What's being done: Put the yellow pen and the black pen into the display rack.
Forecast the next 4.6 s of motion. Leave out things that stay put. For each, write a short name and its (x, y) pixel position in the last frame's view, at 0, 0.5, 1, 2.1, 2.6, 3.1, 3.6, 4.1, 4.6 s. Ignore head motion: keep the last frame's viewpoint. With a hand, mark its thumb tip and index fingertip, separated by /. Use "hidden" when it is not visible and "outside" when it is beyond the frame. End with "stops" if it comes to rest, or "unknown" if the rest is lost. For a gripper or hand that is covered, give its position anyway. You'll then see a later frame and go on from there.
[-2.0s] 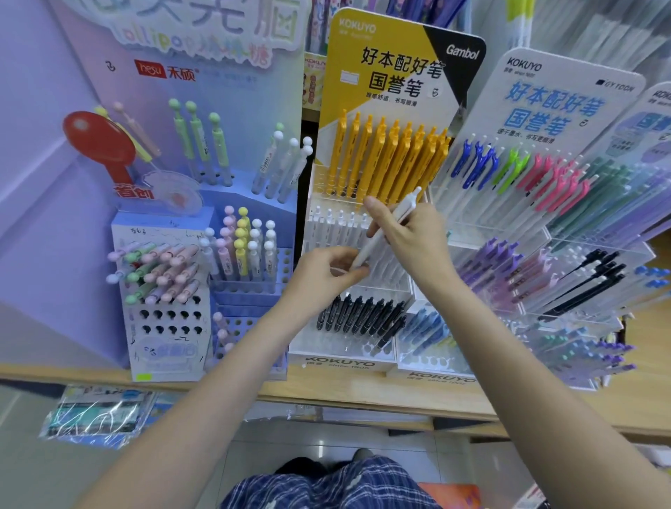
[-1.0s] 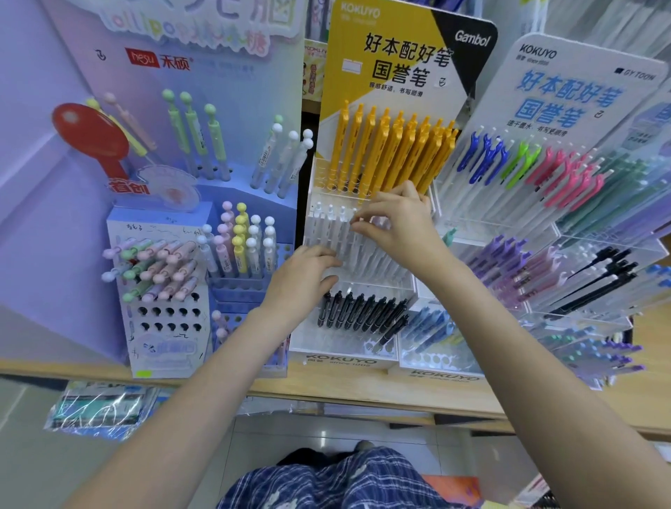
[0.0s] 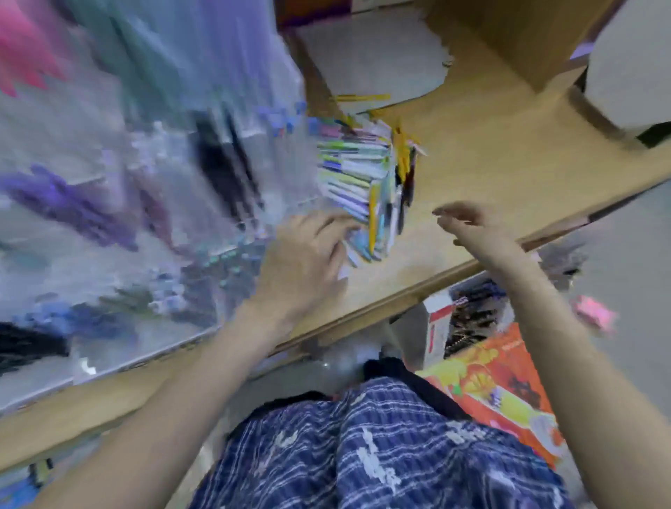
bunch of white, black and green pens: hidden hidden hidden (406, 178) (409, 188) (397, 173) (397, 176) outside outside
bunch of yellow and black pens: (404, 173) (404, 173) (404, 173) (428, 192) (456, 188) (460, 169) (464, 113) (212, 192) outside
black pen: hidden hidden hidden hidden hidden hidden hidden (51, 310) outside
white pen with patterned clip: hidden hidden hidden hidden hidden (393, 152) (390, 132) outside outside
left hand: (339, 236)/(354, 229) (394, 188)/(375, 184) (407, 201)/(372, 172) (417, 185)/(391, 167) (408, 198)/(388, 176) (408, 180)/(395, 178) (424, 172)/(414, 163) (13, 349)/(1, 339) outside
right hand: (438, 218)/(429, 216) (403, 120)/(403, 104) (350, 121)/(342, 118) (441, 196)/(437, 163) (467, 176)/(454, 177) (469, 177)/(480, 171) (439, 98)/(457, 105) (69, 187)/(112, 234) outside

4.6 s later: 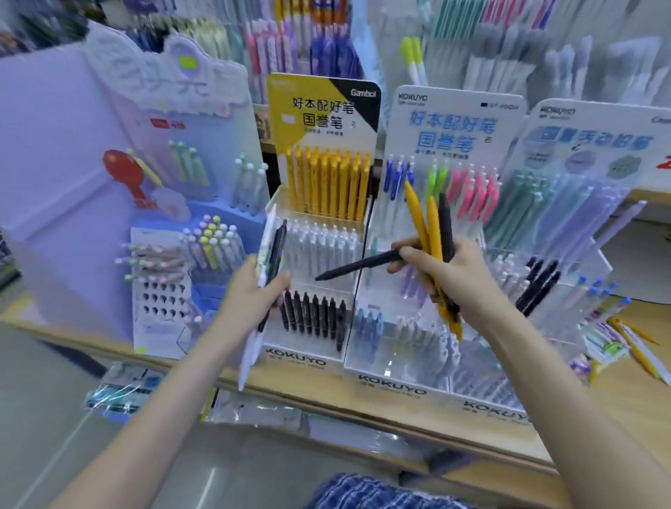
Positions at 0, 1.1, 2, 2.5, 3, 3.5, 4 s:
bunch of white, black and green pens: (265, 283) (210, 248) (217, 264) (197, 265) (179, 265) (184, 268) (207, 279)
bunch of yellow and black pens: (436, 257) (268, 286) (258, 244) (296, 246) (250, 277) (256, 280) (241, 264)
black pen: hidden hidden (236, 253) (261, 261) hidden hidden hidden
white pen with green clip: hidden hidden hidden (208, 264) (190, 261) (195, 264) (216, 276)
white pen with patterned clip: (266, 247) (210, 226) (227, 248) (212, 242) (190, 239) (194, 243) (219, 259)
left hand: (289, 270)/(281, 271) (219, 245)/(215, 234) (235, 273)/(231, 267) (220, 271)/(213, 267) (203, 266)/(196, 263) (207, 269)/(201, 266) (233, 284)/(235, 267)
right hand: (402, 248)/(395, 250) (264, 287)/(275, 288) (247, 238)/(254, 246) (290, 238)/(288, 250) (255, 284)/(257, 283) (256, 283)/(268, 279) (218, 256)/(234, 264)

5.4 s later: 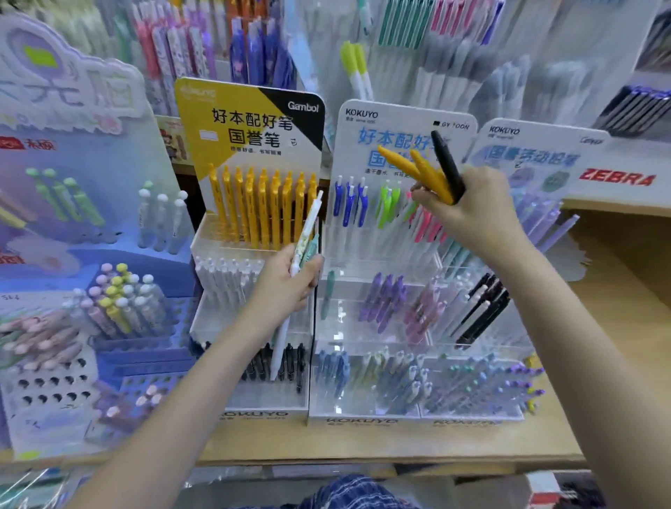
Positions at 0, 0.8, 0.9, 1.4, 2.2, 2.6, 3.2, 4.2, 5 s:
bunch of white, black and green pens: (297, 268) (298, 257) (296, 254) (296, 256) (252, 277) (248, 288) (276, 307) hidden hidden
bunch of yellow and black pens: (440, 180) (400, 177) (401, 175) (423, 217) (400, 242) (354, 260) (368, 254) (415, 356) (401, 353)
white pen with green clip: (406, 215) (392, 221) (391, 220) hidden hidden hidden hidden hidden hidden
teal pen: (309, 255) (312, 244) (312, 241) (355, 231) (367, 283) (344, 298) stops
white pen with patterned clip: (305, 234) (309, 225) (308, 221) (318, 221) (269, 239) (265, 252) (303, 272) hidden hidden
left hand: (321, 254)/(320, 260) (323, 247)/(321, 253) (321, 244)/(318, 252) (326, 249)/(327, 253) (282, 267)/(277, 273) (279, 278)/(274, 283) (312, 308)/(303, 309) (318, 342)/(328, 322) (374, 356)/(367, 349)
right hand: (416, 189)/(419, 192) (393, 194)/(414, 188) (396, 189)/(419, 186) (378, 205)/(384, 211) (379, 256)/(396, 266) (346, 267)/(356, 267) (327, 246)/(331, 247) (409, 361)/(418, 371) (392, 361)/(402, 368)

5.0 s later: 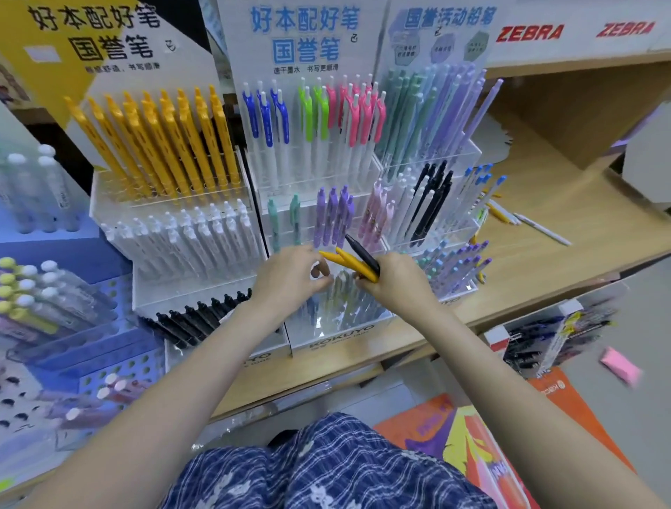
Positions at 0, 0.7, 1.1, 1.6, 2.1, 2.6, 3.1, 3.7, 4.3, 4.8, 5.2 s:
bunch of yellow and black pens: (362, 264) (414, 273) (398, 264) (263, 76) (117, 104) (116, 103) (193, 155) (85, 77) (90, 72) (83, 66) (120, 147)
yellow pen: hidden hidden (328, 230) (194, 115) (136, 155) (115, 160) hidden hidden hidden hidden hidden
yellow pen: hidden hidden hidden hidden hidden hidden (57, 138) (74, 143) (93, 144) (95, 148) hidden
white pen: (316, 273) (328, 253) (242, 269) (128, 198) (88, 209) (41, 222) outside (85, 217) (88, 215) (54, 193) (72, 199)
left hand: (337, 274)/(328, 271) (350, 257)/(339, 251) (288, 207)/(294, 213) (153, 188)/(152, 174) (130, 205)/(114, 215) (114, 197)/(119, 198) (13, 127)/(27, 138) (95, 210)/(109, 203) (94, 207)/(108, 197) (96, 195)/(94, 179) (132, 204)/(112, 145)
right hand: (355, 275)/(365, 278) (381, 244)/(374, 256) (355, 245)/(351, 257) (210, 69)/(221, 83) (94, 109)/(116, 109) (90, 123)/(112, 111) (127, 134)/(134, 144) (56, 90)/(89, 104) (75, 91)/(87, 107) (69, 99)/(80, 93) (55, 183)/(60, 179)

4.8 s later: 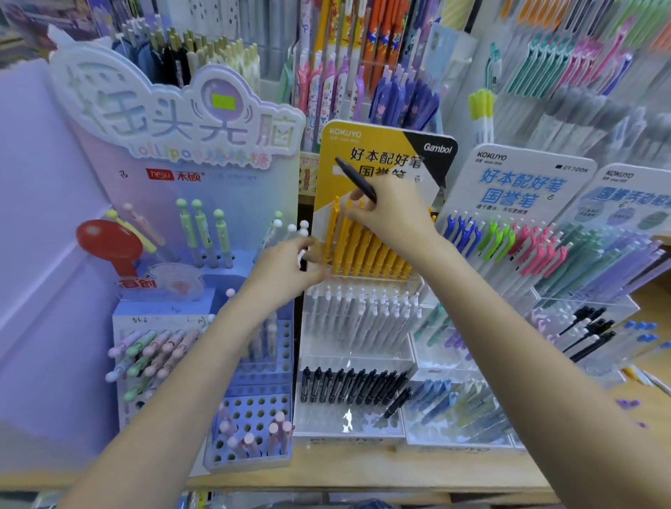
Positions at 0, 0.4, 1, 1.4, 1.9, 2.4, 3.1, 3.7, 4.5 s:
bunch of yellow and black pens: (365, 187) (398, 253) (463, 260) (380, 305) (387, 304) hidden hidden hidden hidden
white pen: (301, 257) (340, 275) (376, 281) hidden hidden hidden hidden hidden hidden
black pen: hidden hidden hidden (357, 293) (363, 294) (412, 320) (404, 399) (400, 405) (400, 405)
yellow pen: hidden hidden hidden hidden hidden (472, 364) (433, 392) (427, 373) (376, 237)
left hand: (329, 267)/(326, 254) (379, 290)/(363, 239) (335, 291)/(340, 274) (313, 302)/(325, 273) (342, 277)/(353, 278) (352, 337)/(361, 326) (340, 369)/(346, 360) (350, 358)/(352, 344) (324, 274)/(335, 273)
right hand: (348, 204)/(352, 200) (349, 266)/(345, 261) (406, 249)/(406, 254) (348, 305)/(355, 300) (347, 300)/(359, 293) (444, 307)/(433, 311) (403, 370)/(408, 377) (393, 372)/(403, 356) (400, 211)/(391, 217)

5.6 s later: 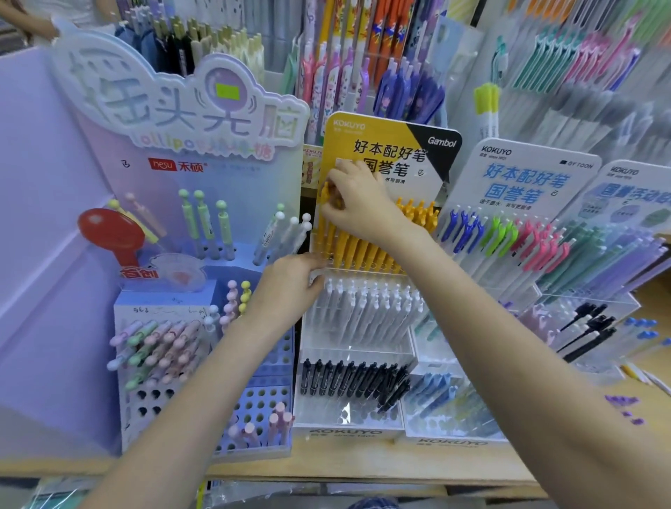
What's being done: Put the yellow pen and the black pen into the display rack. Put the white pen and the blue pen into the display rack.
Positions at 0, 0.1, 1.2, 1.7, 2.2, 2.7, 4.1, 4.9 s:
bunch of blue and yellow pens: hidden hidden hidden hidden hidden (581, 389) (575, 399) outside
bunch of white and yellow pens: hidden hidden hidden hidden (645, 356) (645, 356) (644, 397) outside
left hand: (321, 269)/(329, 253) (321, 269)/(330, 252) (318, 272)/(331, 256) (517, 322)/(521, 309) outside (614, 423)/(588, 391) (578, 419)/(554, 374) outside
right hand: (325, 199)/(331, 190) (323, 196)/(332, 192) (320, 190)/(339, 186) outside/(657, 312) outside (653, 375)/(635, 347) (631, 425)/(627, 400) outside

